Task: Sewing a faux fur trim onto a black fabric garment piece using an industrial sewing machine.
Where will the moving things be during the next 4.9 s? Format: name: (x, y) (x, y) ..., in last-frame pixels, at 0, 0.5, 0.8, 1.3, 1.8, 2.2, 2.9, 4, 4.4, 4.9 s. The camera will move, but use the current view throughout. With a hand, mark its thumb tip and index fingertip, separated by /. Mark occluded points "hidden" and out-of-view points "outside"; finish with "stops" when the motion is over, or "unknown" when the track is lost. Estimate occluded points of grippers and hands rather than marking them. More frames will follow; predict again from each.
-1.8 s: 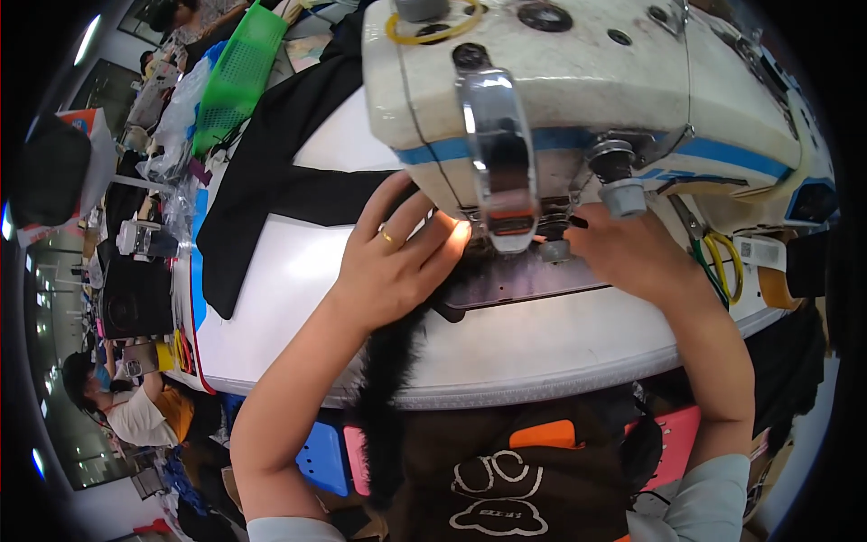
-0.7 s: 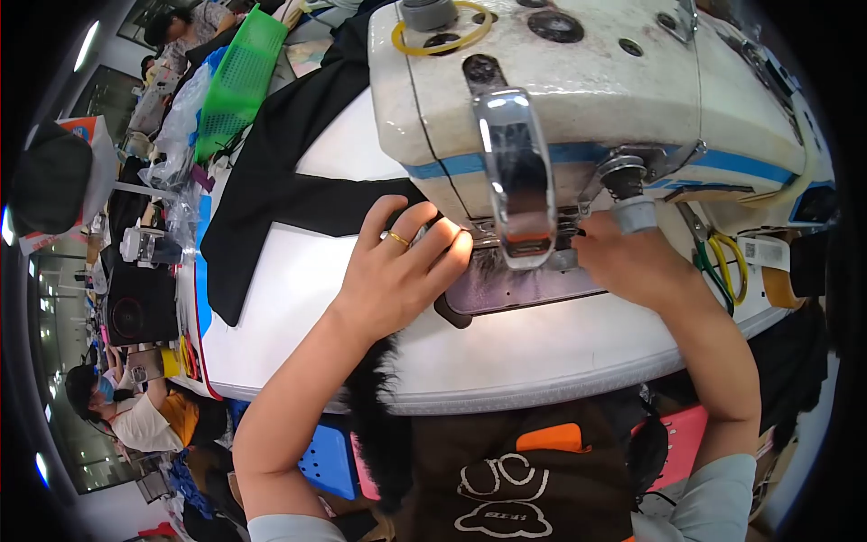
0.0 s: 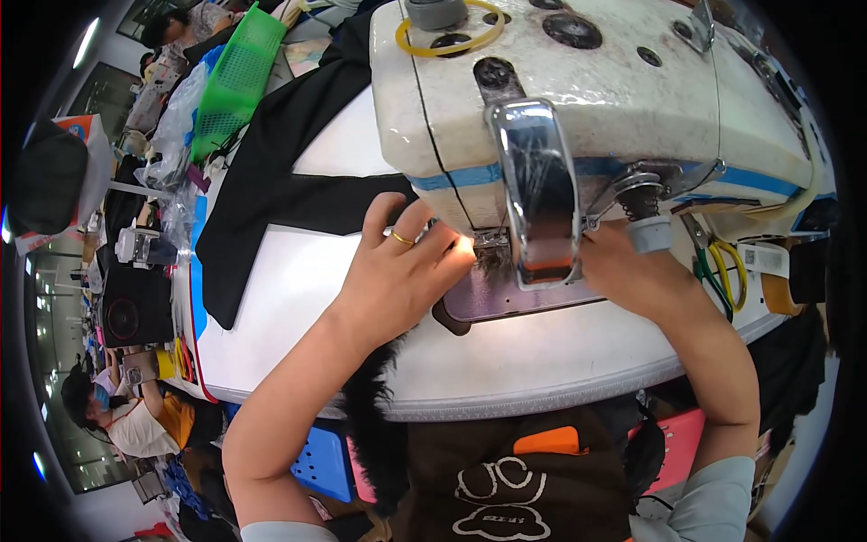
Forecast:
black fabric garment: (325, 202) (327, 203) (325, 200) (326, 201) (328, 202) (339, 208) (393, 131) (366, 227) (370, 226) (353, 227)
black faux fur trim: (368, 379) (373, 384) (375, 382) (377, 382) (375, 397) (382, 405) (426, 340) (491, 354) (475, 347) (366, 335)
left hand: (440, 265)/(455, 256) (447, 260)/(457, 259) (451, 252)/(462, 252) (453, 255)/(466, 248) (458, 263)/(470, 249) (481, 276)/(488, 260) (422, 255)/(433, 242) (385, 389)/(365, 325) (428, 368)/(400, 317) (284, 330)/(277, 275)
right hand: (578, 258)/(568, 243) (584, 253)/(566, 235) (576, 255)/(560, 237) (590, 246)/(584, 239) (599, 236)/(569, 219) (547, 283)/(537, 247) (551, 248)/(524, 241) (539, 306)/(524, 291) (545, 313)/(529, 306) (540, 313)/(531, 302)

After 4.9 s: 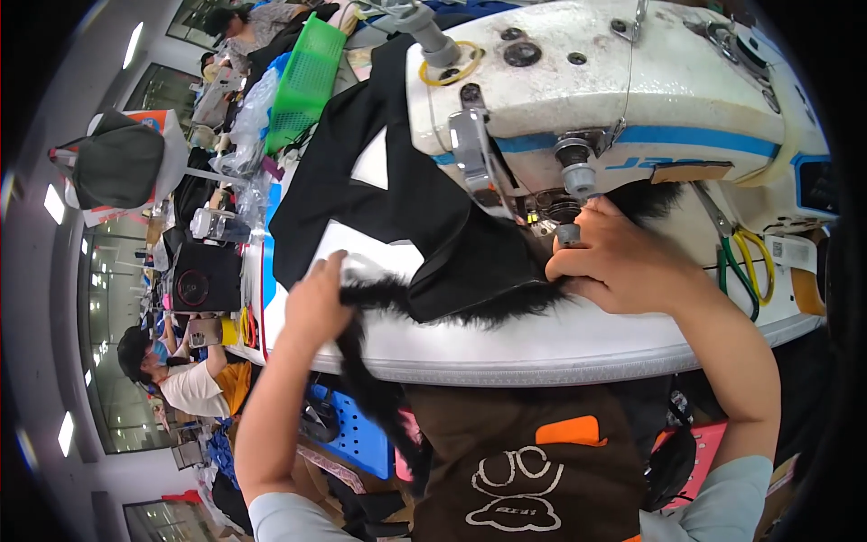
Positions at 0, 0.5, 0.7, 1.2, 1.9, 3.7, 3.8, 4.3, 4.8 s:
black fabric garment: (413, 210) (417, 196) (434, 155) (430, 152) (441, 168) (429, 139) stops
black faux fur trim: (420, 305) (526, 300) (375, 292) (372, 227) (428, 303) (429, 370) (429, 369) (428, 361) (431, 359)
left hand: (348, 301)/(346, 253) (403, 105)/(424, 89) (401, 146)/(396, 100) (507, 291)/(514, 273) (402, 401)/(398, 393) (509, 260)/(514, 243) (509, 259)/(515, 243) (507, 253)/(512, 241) (507, 247)/(510, 235)
right hand: (572, 293)/(562, 281) (566, 299)/(556, 290) (572, 293)/(562, 280) (560, 278)/(554, 261) (562, 268)/(562, 253) (608, 254)/(587, 243) (609, 252)/(592, 242) (613, 241)/(599, 225) (607, 231)/(598, 217)

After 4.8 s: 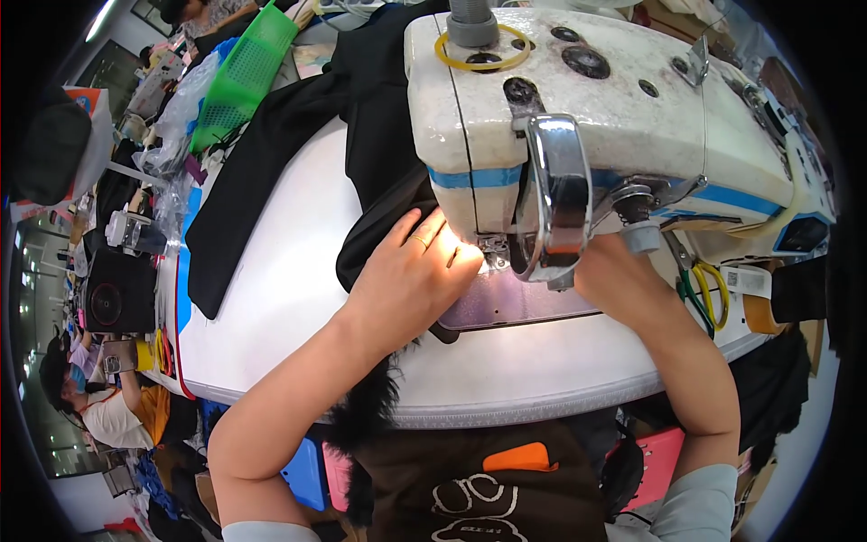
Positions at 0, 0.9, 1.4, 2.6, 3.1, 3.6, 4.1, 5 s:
black fabric garment: (377, 142) (377, 136) (382, 134) (384, 131) (389, 129) (391, 127) (371, 118) (371, 116)
left hand: (452, 274)/(457, 262) (458, 280)/(474, 251) (453, 274)/(459, 258) (452, 275)/(459, 262) (460, 273)/(465, 261) (462, 269)/(462, 259) (460, 284)/(470, 261) (451, 276)/(462, 257)
right hand: (564, 259)/(554, 245) (577, 264)/(567, 257) (583, 263)/(581, 261) (598, 280)/(573, 259) (601, 268)/(571, 255) (600, 261)/(567, 246) (600, 259)/(584, 245) (571, 262)/(573, 262)

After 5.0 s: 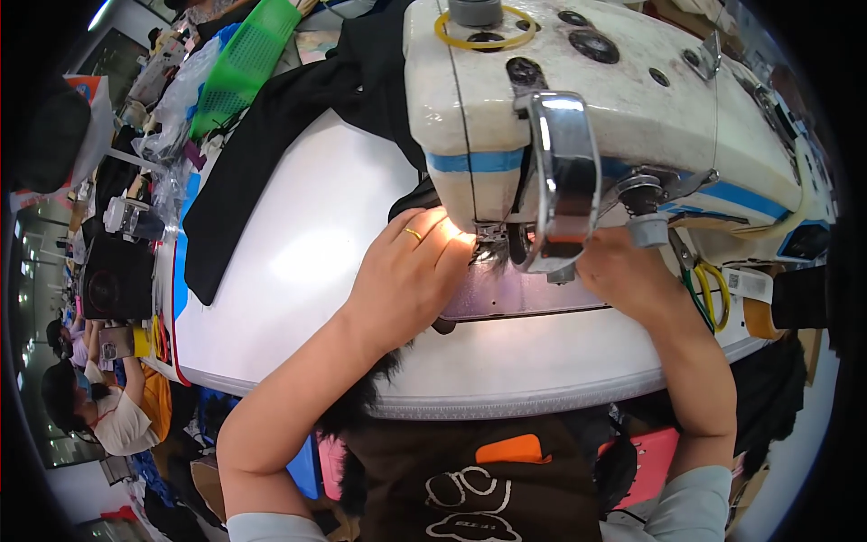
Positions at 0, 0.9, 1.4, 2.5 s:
black fabric garment: (373, 102) (385, 99) (385, 94) (393, 97)
left hand: (450, 265)/(462, 246) (459, 256)/(465, 241) (459, 250)/(460, 230) (448, 267)/(457, 253)
right hand: (572, 256)/(574, 255) (579, 246)/(575, 235) (582, 240)/(576, 235) (580, 253)/(579, 252)

